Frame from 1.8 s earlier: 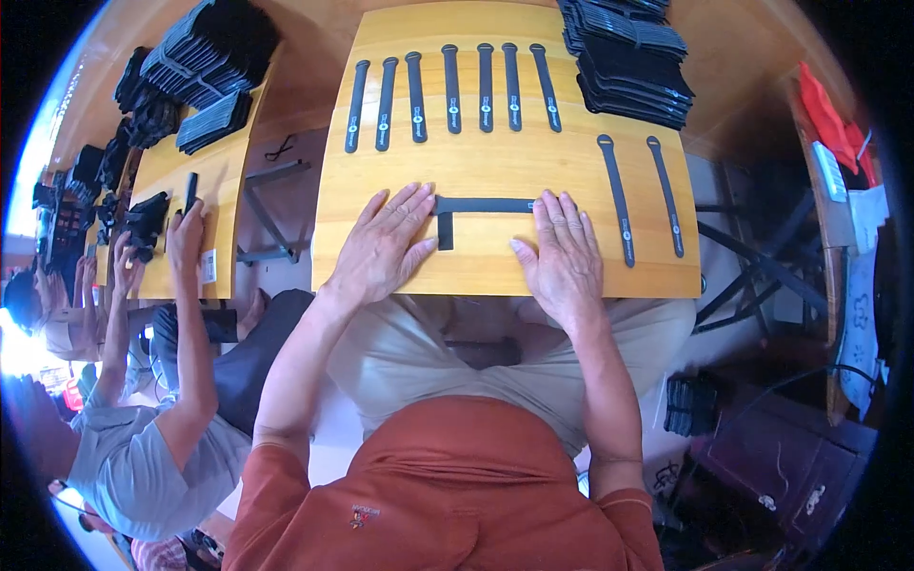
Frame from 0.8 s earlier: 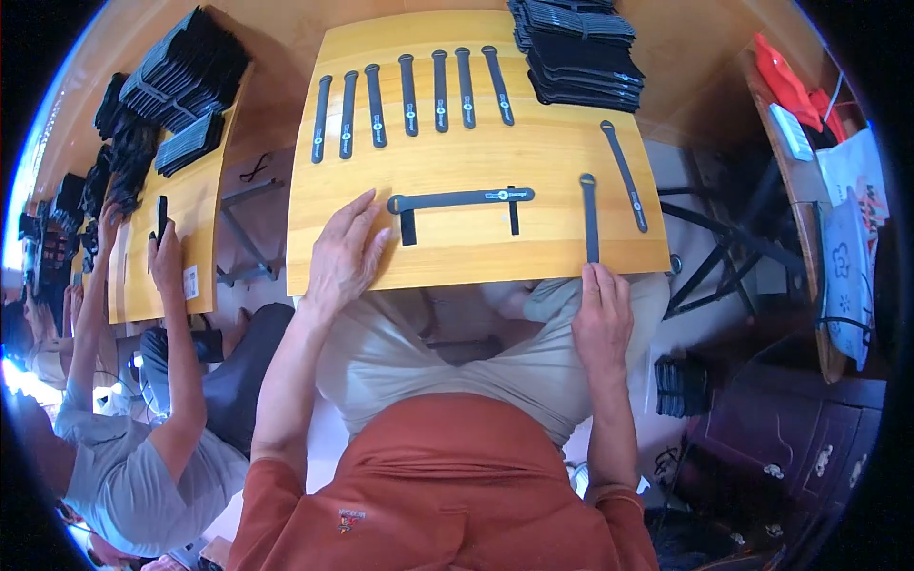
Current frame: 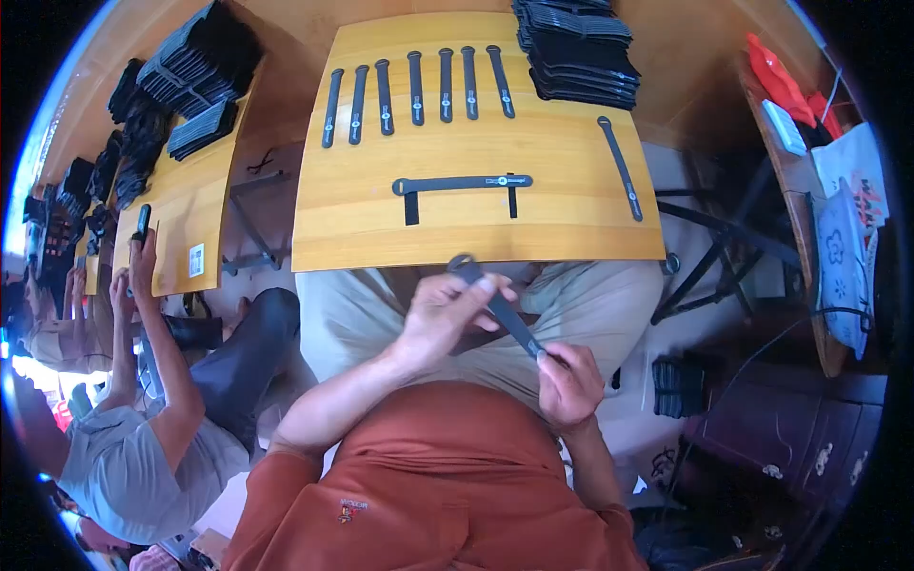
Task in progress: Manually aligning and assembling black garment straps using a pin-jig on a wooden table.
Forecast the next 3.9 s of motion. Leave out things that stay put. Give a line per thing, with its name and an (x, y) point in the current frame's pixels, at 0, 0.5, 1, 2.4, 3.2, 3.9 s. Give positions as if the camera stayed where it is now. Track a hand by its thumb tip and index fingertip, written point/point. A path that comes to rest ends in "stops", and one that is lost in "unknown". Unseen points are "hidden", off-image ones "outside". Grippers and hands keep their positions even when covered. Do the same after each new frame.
black strap with logo: (501, 308) (462, 239) (465, 204) (463, 193) stops
left hand: (485, 279)/(503, 281) (414, 237)/(417, 234) (398, 212)/(403, 206) (397, 204)/(397, 206) (399, 206)/(397, 208) (395, 212)/(394, 212)
right hand: (546, 359)/(544, 353) (539, 257)/(537, 244) (542, 208)/(540, 199) (542, 195)/(540, 186) stops

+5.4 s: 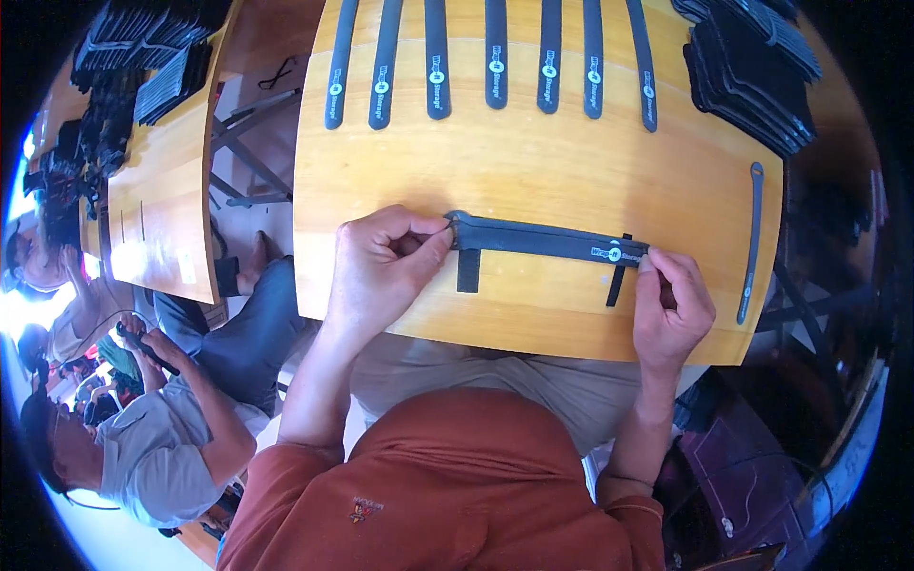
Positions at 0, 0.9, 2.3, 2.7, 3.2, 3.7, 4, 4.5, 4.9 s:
left hand: (443, 236)/(440, 235) (443, 239)/(442, 234) (440, 236)/(438, 233) (440, 235)/(439, 234) (443, 228)/(443, 223) (451, 211)/(448, 212) (449, 216)/(445, 212) (482, 276)/(484, 215) (475, 273)/(469, 204)
right hand: (649, 261)/(651, 250) (650, 262)/(651, 251) (645, 263)/(646, 255) (644, 265)/(646, 256) (643, 265)/(646, 251) (479, 282)/(502, 224) (499, 283)/(524, 225) (549, 281)/(587, 228) (626, 275)/(653, 236)

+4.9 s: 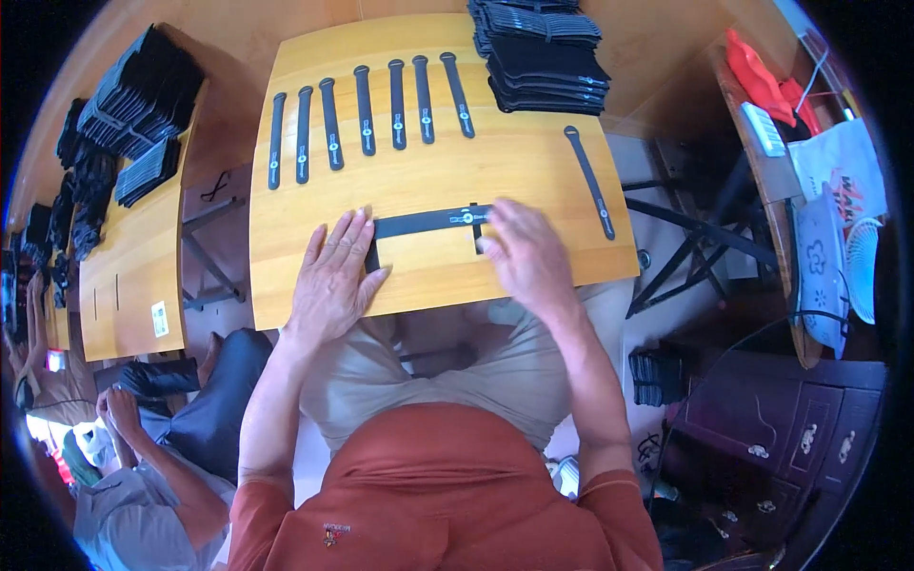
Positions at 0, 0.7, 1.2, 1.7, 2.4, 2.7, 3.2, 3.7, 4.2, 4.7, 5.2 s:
black strap with logo: (591, 181) (599, 213) (447, 340) (444, 292) (427, 237) stops
left hand: (382, 270)/(367, 221) (369, 267)/(358, 238) (406, 315)/(414, 304) (380, 298)/(384, 283) (360, 253)/(362, 244) (354, 247)/(359, 241) (356, 244)/(357, 244) (357, 249)/(356, 249) (356, 254)/(357, 253) stops
right hand: (494, 238)/(503, 205) (603, 251)/(609, 246) (492, 352)/(492, 344) (510, 295)/(501, 285) (502, 230)/(500, 221) (504, 223)/(503, 213) (509, 218)/(506, 213) (509, 221)/(508, 215) stops

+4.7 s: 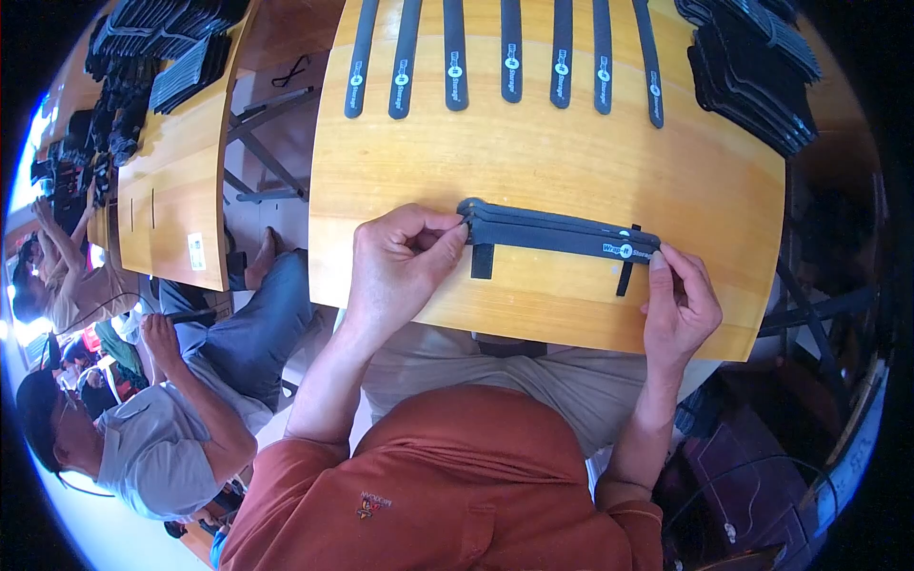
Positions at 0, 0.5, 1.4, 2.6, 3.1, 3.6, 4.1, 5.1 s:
left hand: (458, 229)/(457, 227) (455, 233)/(454, 231) (451, 228)/(450, 229) (451, 225)/(450, 226) (460, 219)/(458, 216) (461, 218)/(458, 214) (462, 212)/(459, 210) (465, 274)/(462, 217)
right hand: (657, 258)/(660, 247) (655, 260)/(658, 248) (650, 259)/(652, 252) (647, 258)/(650, 252) (656, 254)/(658, 244) (654, 253)/(654, 243) (470, 278)/(498, 213) (633, 233)/(647, 206)

